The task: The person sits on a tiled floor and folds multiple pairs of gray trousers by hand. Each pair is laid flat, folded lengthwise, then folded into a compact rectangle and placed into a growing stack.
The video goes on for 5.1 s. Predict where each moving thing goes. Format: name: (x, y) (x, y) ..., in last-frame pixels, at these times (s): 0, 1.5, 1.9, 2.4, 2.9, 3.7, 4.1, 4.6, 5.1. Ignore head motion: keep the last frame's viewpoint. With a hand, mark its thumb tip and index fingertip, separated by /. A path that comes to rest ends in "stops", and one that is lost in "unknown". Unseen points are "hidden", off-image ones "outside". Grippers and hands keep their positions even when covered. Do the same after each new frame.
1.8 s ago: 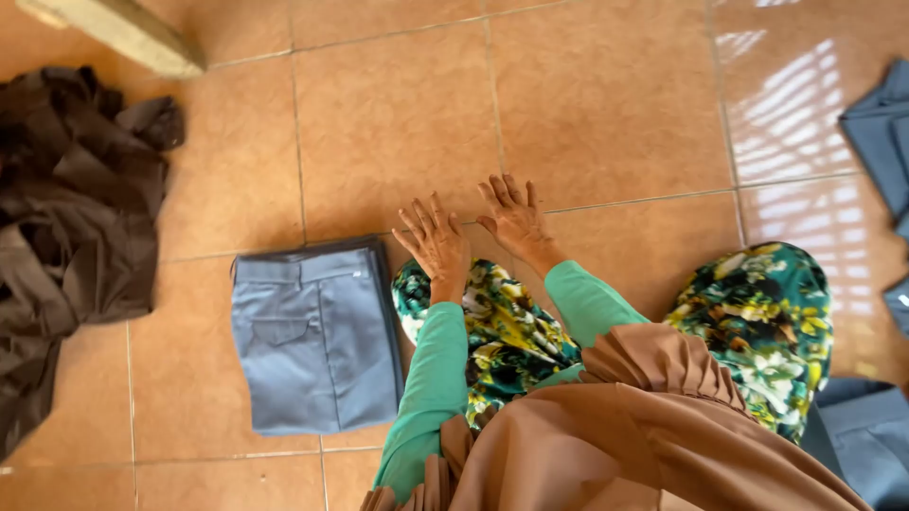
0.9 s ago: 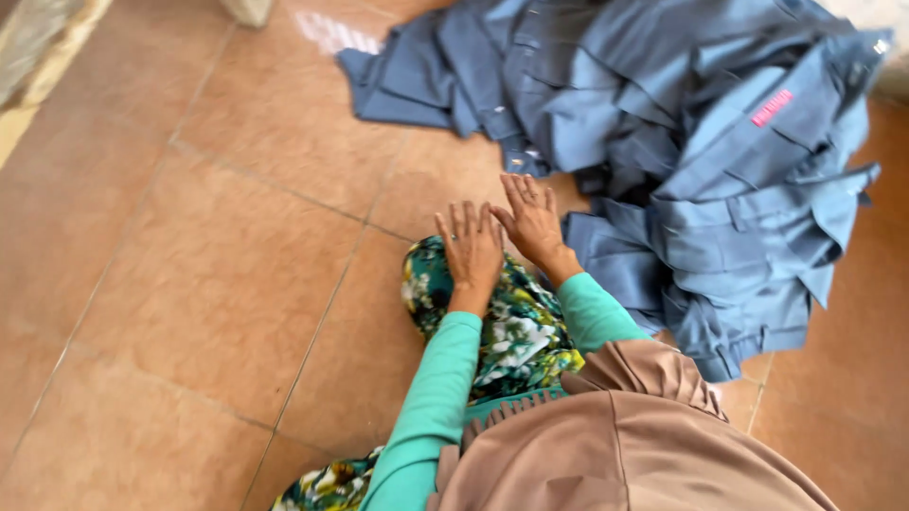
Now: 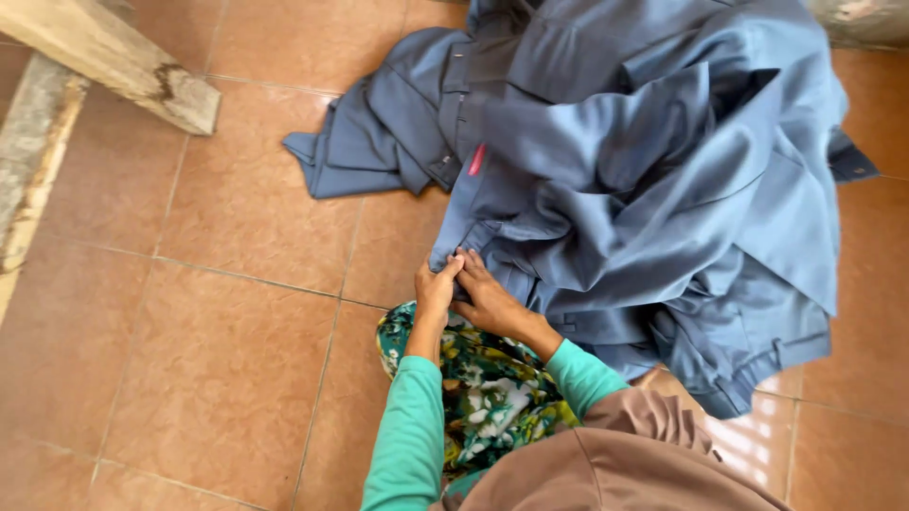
gray-blue trousers: (646, 185) (538, 174) (514, 204) (413, 156) (330, 272) (252, 472) (250, 480) outside outside
left hand: (468, 255)/(456, 247) (360, 232)/(372, 198) (325, 226)/(320, 212) (252, 293)/(249, 288) (297, 456)/(284, 452) outside/(311, 509) outside outside outside
right hand: (452, 307)/(446, 263) (415, 224)/(409, 236) (503, 181)/(515, 173) (432, 180)/(433, 184) (360, 300)/(357, 301) (312, 500)/(317, 493) (338, 406)/(342, 406) (263, 327)/(262, 344) (398, 346)/(374, 354)

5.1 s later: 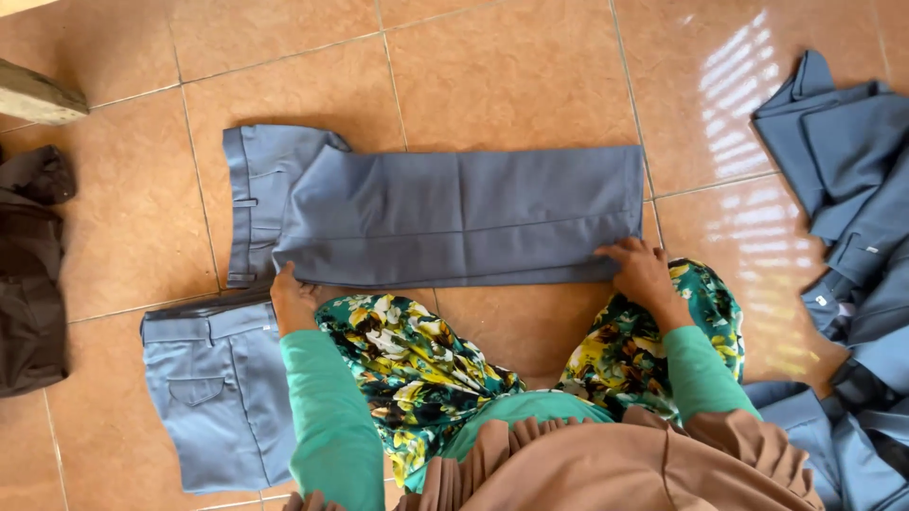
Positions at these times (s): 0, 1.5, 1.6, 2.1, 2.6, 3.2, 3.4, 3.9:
gray-blue trousers: (433, 216) (443, 215) (444, 214) (439, 216) (440, 223) (488, 219) (451, 207) (436, 213)
left hand: (291, 256)/(293, 269) (436, 273)/(430, 271) (436, 274)/(429, 271) (443, 287)/(437, 284) (478, 266)/(465, 234) (594, 262)/(593, 242) (499, 227)/(510, 225) (444, 245)/(426, 231)
right hand: (625, 271)/(601, 250) (635, 232)/(649, 194) (642, 243)/(653, 202) (648, 245)/(650, 214) (612, 235)/(637, 222) (683, 211)/(706, 151) (542, 213)/(571, 161) (559, 232)/(564, 213)

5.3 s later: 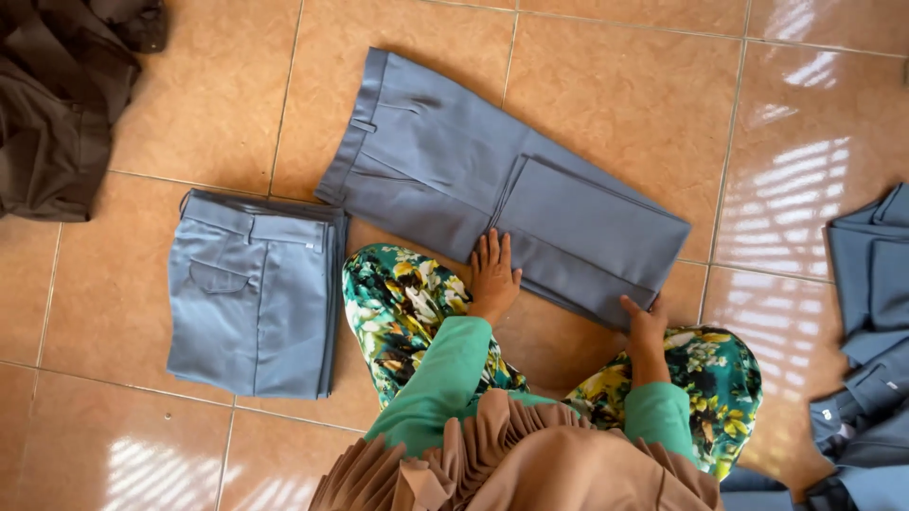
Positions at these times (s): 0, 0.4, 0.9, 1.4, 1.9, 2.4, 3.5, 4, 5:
gray-blue trousers: (500, 196) (592, 241) (561, 231) (558, 228) (517, 239) (549, 217) (432, 239) (233, 304) (240, 296)
left hand: (520, 271)/(507, 236) (599, 301)/(595, 284) (464, 223)/(462, 233) (481, 251)/(447, 225) (477, 274)/(471, 264) (584, 256)/(581, 270) (375, 269)/(363, 235) (241, 378)/(214, 379) (278, 277)/(242, 263)
right hand: (626, 292)/(659, 279) (730, 292)/(752, 263) (538, 273)/(556, 246) (549, 324)/(578, 279) (566, 321)/(570, 276) (563, 298)/(576, 291) (536, 173)/(542, 159) (306, 230)/(332, 197) (296, 269)/(272, 237)

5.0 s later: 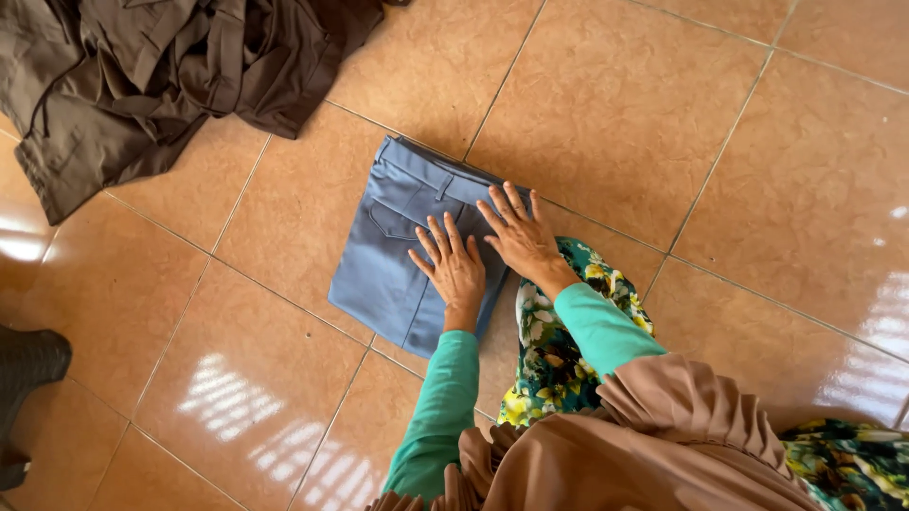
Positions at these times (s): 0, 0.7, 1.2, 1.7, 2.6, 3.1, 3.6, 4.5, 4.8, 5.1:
left hand: (471, 240)/(445, 217) (535, 217)/(515, 188) (612, 221)/(599, 192) (746, 279)/(742, 247) outside outside outside outside outside outside
right hand: (487, 238)/(479, 202) (561, 220)/(570, 185) (644, 237)/(670, 206) (782, 303)/(820, 288) outside outside outside outside outside outside

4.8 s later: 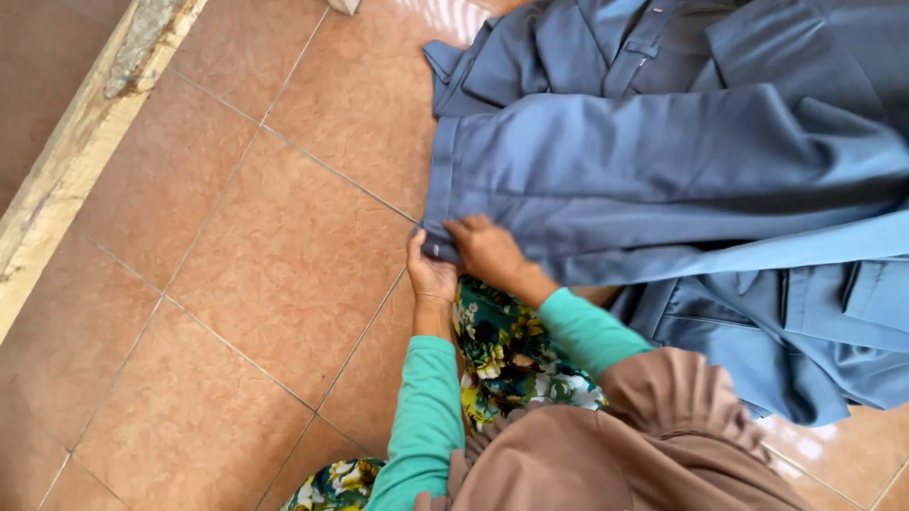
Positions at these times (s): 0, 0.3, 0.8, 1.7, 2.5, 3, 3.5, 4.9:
gray-blue trousers: (689, 177) (674, 204) (623, 179) (570, 176) (389, 264) (377, 282) (287, 377) (312, 376)
left hand: (421, 229)/(424, 222) (431, 215)/(384, 219) (391, 232)/(365, 248) (339, 275)/(319, 286) (232, 475)/(220, 505) (295, 404)/(314, 403) (233, 493)/(252, 508) (345, 411)/(359, 416)
right hand: (454, 243)/(445, 226) (473, 245)/(449, 233) (536, 234)/(531, 240) (488, 242)/(480, 240) (326, 377)/(324, 382) (385, 353)/(374, 356) (396, 397)/(380, 377) (462, 258)/(490, 252)

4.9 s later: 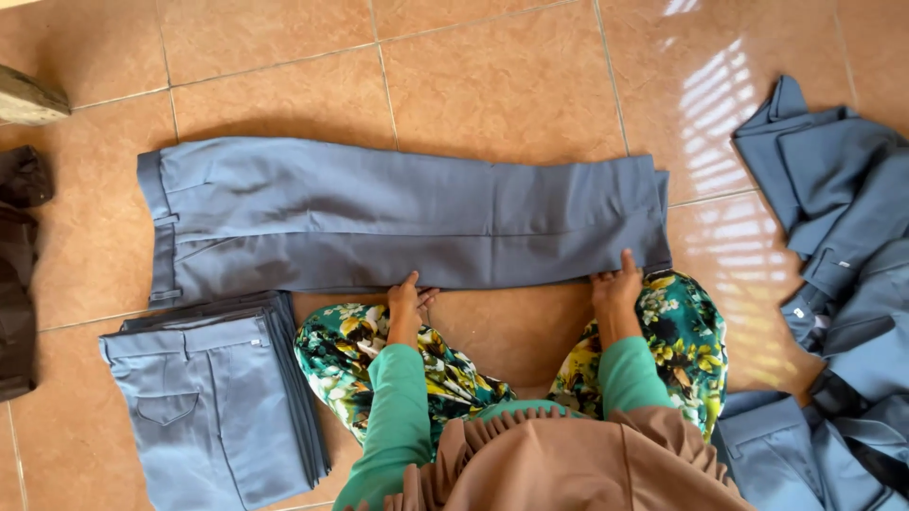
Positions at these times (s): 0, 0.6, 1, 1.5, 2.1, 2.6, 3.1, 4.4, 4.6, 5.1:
gray-blue trousers: (412, 220) (409, 225) (424, 222) (505, 214) (429, 211) (427, 212) (421, 207) (415, 205) (412, 210) (406, 207)
left hand: (417, 271)/(413, 283) (430, 277)/(435, 296) (490, 272)/(483, 245) (559, 286)/(581, 255) (438, 237)/(431, 239) (439, 264)/(414, 248) (469, 241)/(462, 213) (467, 239)/(461, 210) (467, 238)/(459, 209) (466, 233)/(455, 204)
right hand: (621, 247)/(633, 261) (662, 241)/(677, 222) (633, 227)/(654, 219) (741, 163)/(754, 139) (514, 218)/(521, 199) (559, 242)/(556, 224) (509, 222)/(509, 196) (597, 168)/(604, 158) (582, 180)/(582, 154) (580, 253)/(600, 233)

